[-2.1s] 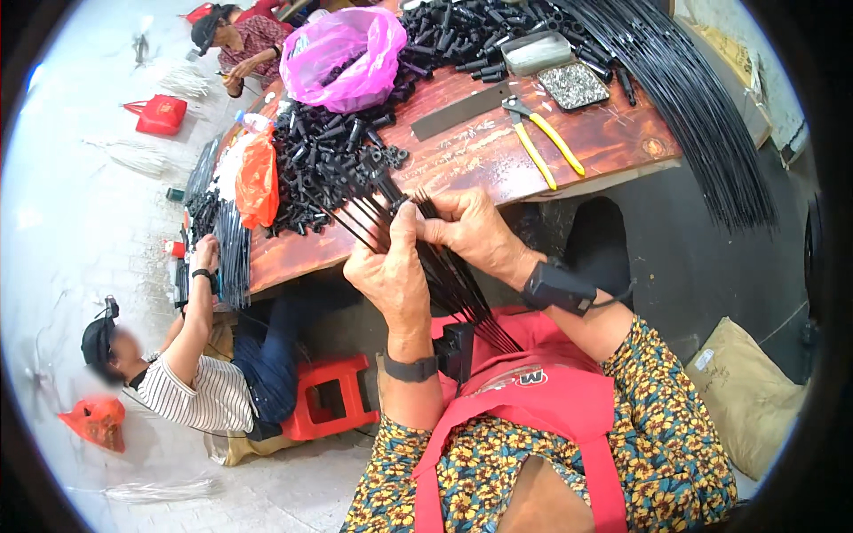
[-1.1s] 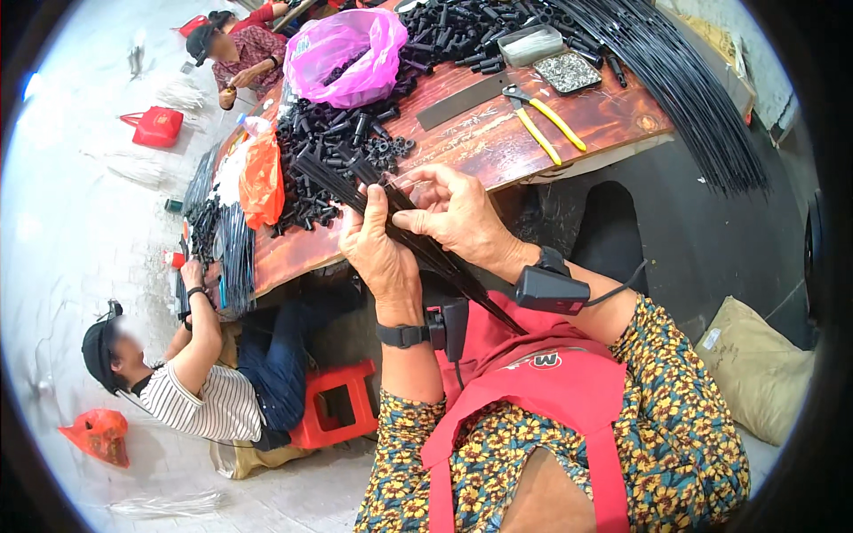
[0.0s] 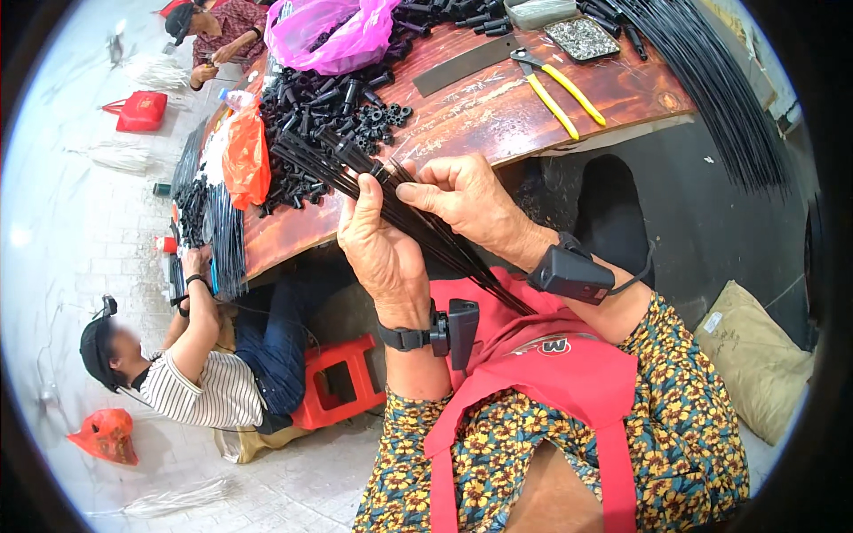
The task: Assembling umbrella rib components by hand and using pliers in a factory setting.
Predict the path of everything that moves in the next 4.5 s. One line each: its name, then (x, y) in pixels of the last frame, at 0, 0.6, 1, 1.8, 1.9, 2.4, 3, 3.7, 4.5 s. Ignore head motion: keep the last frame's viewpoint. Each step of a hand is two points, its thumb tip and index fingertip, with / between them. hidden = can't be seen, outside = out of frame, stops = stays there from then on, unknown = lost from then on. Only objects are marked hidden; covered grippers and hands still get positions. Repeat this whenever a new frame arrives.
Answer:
left hand: (352, 182)/(370, 169) (358, 180)/(376, 166) (381, 159)/(386, 158) (359, 165)/(377, 160) (360, 166)/(377, 163) (362, 166)/(380, 158) (343, 183)/(373, 157) (339, 190)/(375, 165) (341, 201)/(398, 162)
right hand: (404, 193)/(410, 202) (404, 187)/(417, 207) (401, 189)/(416, 202) (400, 191)/(417, 199) (400, 192)/(420, 200) (400, 188)/(409, 195) (395, 200)/(397, 192) (394, 194)/(420, 204) (400, 212)/(399, 202)

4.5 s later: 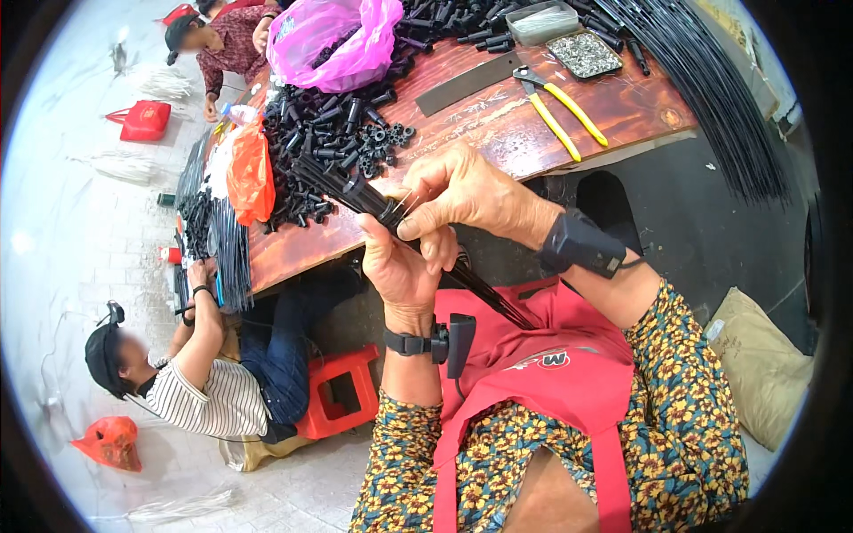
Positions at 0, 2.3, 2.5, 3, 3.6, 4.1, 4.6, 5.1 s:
bundle of black umbrella ribs: (408, 232) (410, 232) (410, 222) (254, 284) (339, 225) (337, 202) (353, 193) (364, 206)
yellow-handled pliers: (552, 107) (552, 107) (552, 107) (546, 106) (451, 179) (382, 173) (394, 155) (437, 189)
left hand: (348, 221)/(404, 183) (353, 209)/(404, 170) (360, 211)/(409, 174) (175, 286)/(214, 262) (276, 212)/(349, 176) (274, 195)/(363, 157) (289, 180)/(375, 146) (397, 199)/(392, 165)
right hand: (406, 233)/(405, 222) (423, 208)/(428, 194) (425, 201)/(429, 218) (536, 127)/(563, 106) (464, 205)/(454, 195) (429, 183)/(401, 133) (434, 156)/(404, 112) (493, 248)/(485, 251)

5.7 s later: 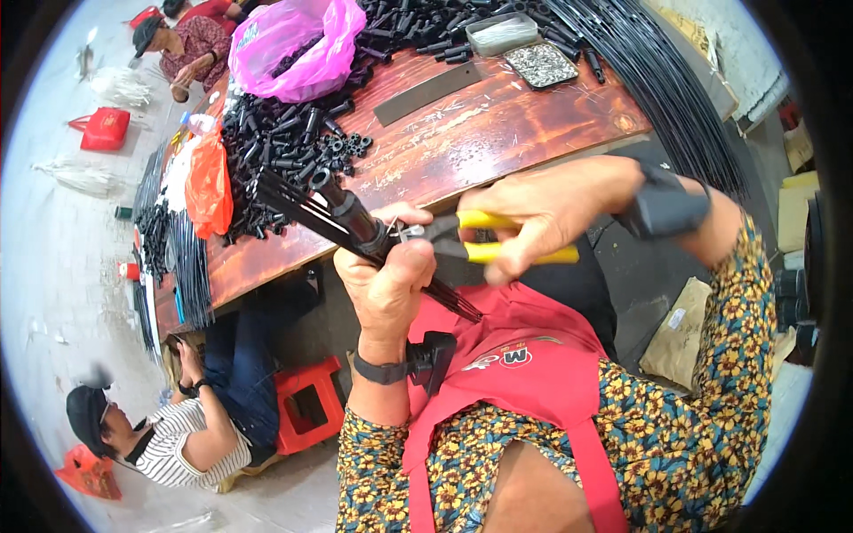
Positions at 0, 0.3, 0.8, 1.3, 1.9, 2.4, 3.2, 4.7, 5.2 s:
bundle of black umbrella ribs: (373, 248) (380, 243) (375, 236) (368, 235) (365, 230) (369, 230) (357, 231) (333, 238) (342, 238)
yellow-handled pliers: (477, 236) (483, 240) (482, 229) (451, 200) (448, 203) (437, 173) (415, 177) (374, 211) (337, 162)
left hand: (424, 249)/(416, 211) (440, 264)/(415, 186) (419, 250)/(418, 189) (294, 220)/(415, 185) (292, 218)/(407, 182) (288, 212)/(405, 172) (296, 225)/(358, 169) (271, 223)/(322, 177) (273, 227)/(342, 180)
right hand: (500, 288)/(482, 251) (512, 293)/(500, 288) (520, 284)/(538, 271) (493, 232)/(459, 194) (483, 209)/(474, 185) (474, 170)/(468, 147) (456, 179)/(441, 138) (413, 226)/(399, 188) (335, 228)/(337, 195)

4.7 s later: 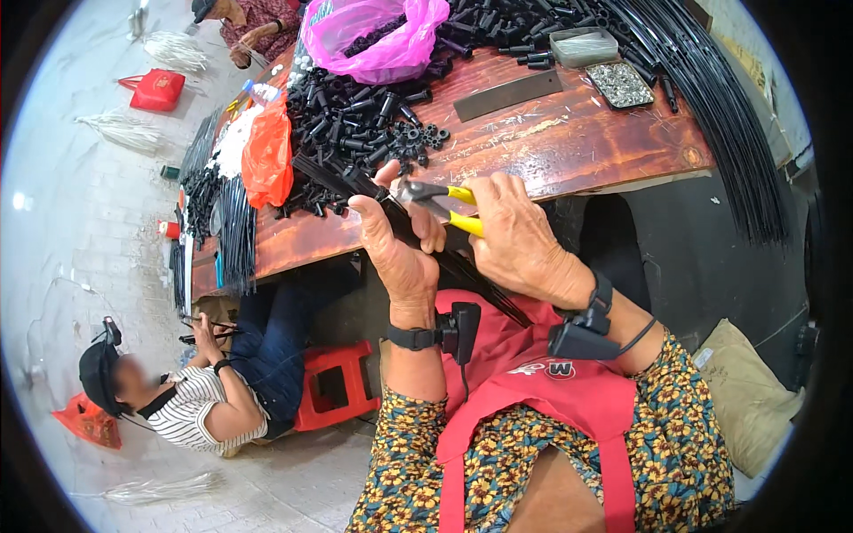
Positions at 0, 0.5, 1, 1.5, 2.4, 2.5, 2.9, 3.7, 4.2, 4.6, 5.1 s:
bundle of black umbrella ribs: (405, 229) (416, 231) (422, 226) (418, 235) (422, 234) (423, 234) (418, 235) (440, 231) (452, 238) (451, 235) (459, 232)
yellow-handled pliers: (458, 209) (439, 160) (441, 154) (478, 168) (478, 181) (478, 188) (471, 203) (527, 207) (539, 226) (543, 236) (534, 220)
left hand: (344, 205)/(400, 166) (348, 210)/(422, 172) (354, 212)/(429, 171) (363, 212)/(409, 160) (367, 209)/(422, 159) (367, 209)/(423, 160) (368, 207)/(416, 168) (476, 216)/(472, 179) (486, 240)/(486, 201) (478, 239)/(486, 184) (491, 236)/(488, 182)
right hand: (483, 227)/(475, 188) (414, 220)/(418, 186) (424, 222)/(422, 189) (480, 203)/(481, 178) (516, 186)/(503, 143) (516, 194)/(505, 150) (504, 211)/(505, 179) (574, 254)/(534, 209) (573, 271)/(553, 236) (571, 288)/(558, 266) (580, 276)/(571, 236)

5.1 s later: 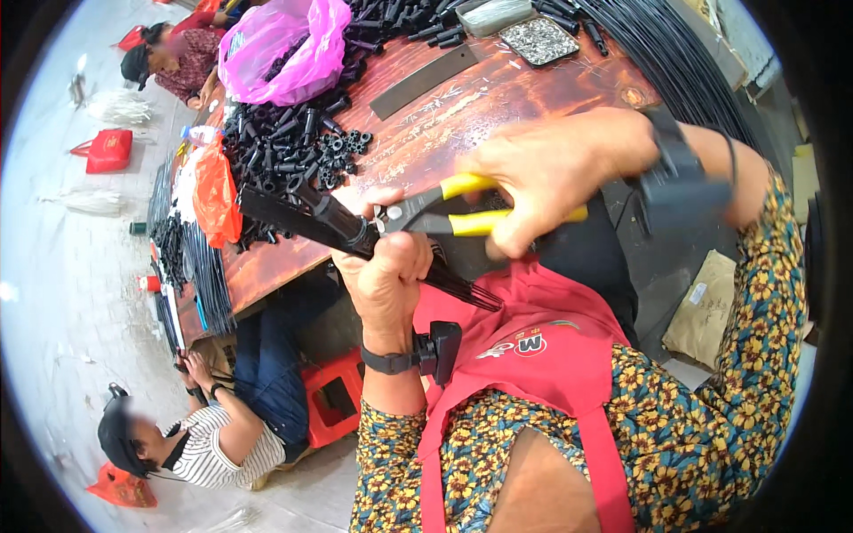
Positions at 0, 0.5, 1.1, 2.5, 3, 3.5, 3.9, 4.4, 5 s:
bundle of black umbrella ribs: (368, 243) (367, 240) (365, 238) (352, 246) (345, 249) (355, 242) (355, 241) (349, 258) (343, 274)
yellow-handled pliers: (456, 207) (440, 191) (427, 185) (513, 19) (510, 13) (523, 18) (539, 7) (448, 86) (339, 213)
left hand: (393, 242)/(394, 183) (288, 234)/(384, 170) (282, 230)/(371, 169) (292, 237)/(355, 186) (277, 243)/(350, 186) (283, 239)/(354, 190) (285, 231)/(352, 177) (275, 256)/(339, 180) (272, 271)/(322, 208)
right hand: (515, 254)/(501, 213) (472, 221)/(417, 174) (453, 183)/(426, 145) (529, 23)/(530, 20) (531, 24)/(527, 21) (540, 32)/(527, 20) (530, 29)/(524, 22) (416, 155)/(394, 110) (345, 235)/(323, 222)

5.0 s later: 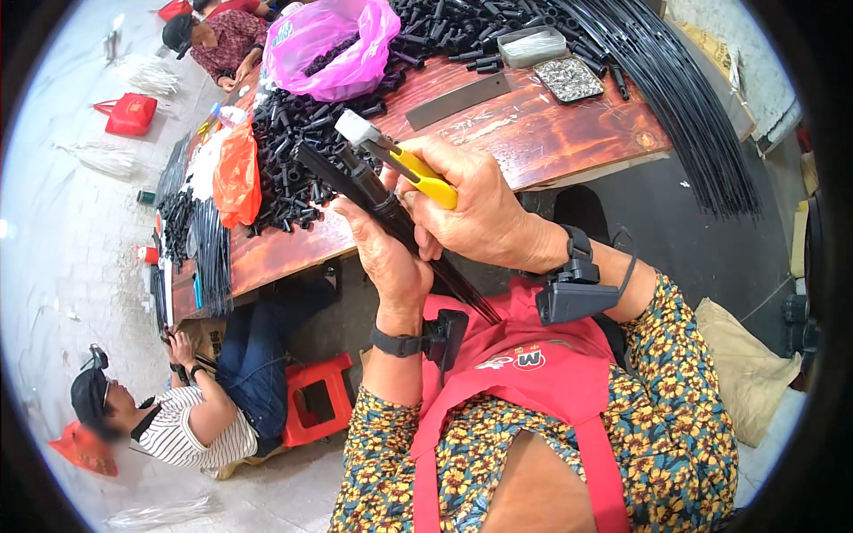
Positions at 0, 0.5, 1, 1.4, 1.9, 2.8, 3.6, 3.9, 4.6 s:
yellow-handled pliers: (411, 168) (415, 161) (425, 140) (428, 152) (457, 199) (448, 188) (451, 187) (464, 187) (437, 178)
left hand: (333, 211)/(390, 167) (327, 202)/(394, 165) (333, 201)/(410, 147) (325, 209)/(405, 157) (319, 211)/(412, 170) (319, 202)/(405, 164) (324, 199)/(409, 164) (323, 203)/(414, 163) (318, 192)/(402, 155)
right hand: (410, 189)/(395, 173) (414, 190)/(397, 161) (416, 202)/(409, 171) (412, 200)/(417, 177) (484, 205)/(484, 187) (487, 195)/(468, 156) (474, 191)/(466, 164) (490, 192)/(488, 174) (468, 177)/(466, 160)

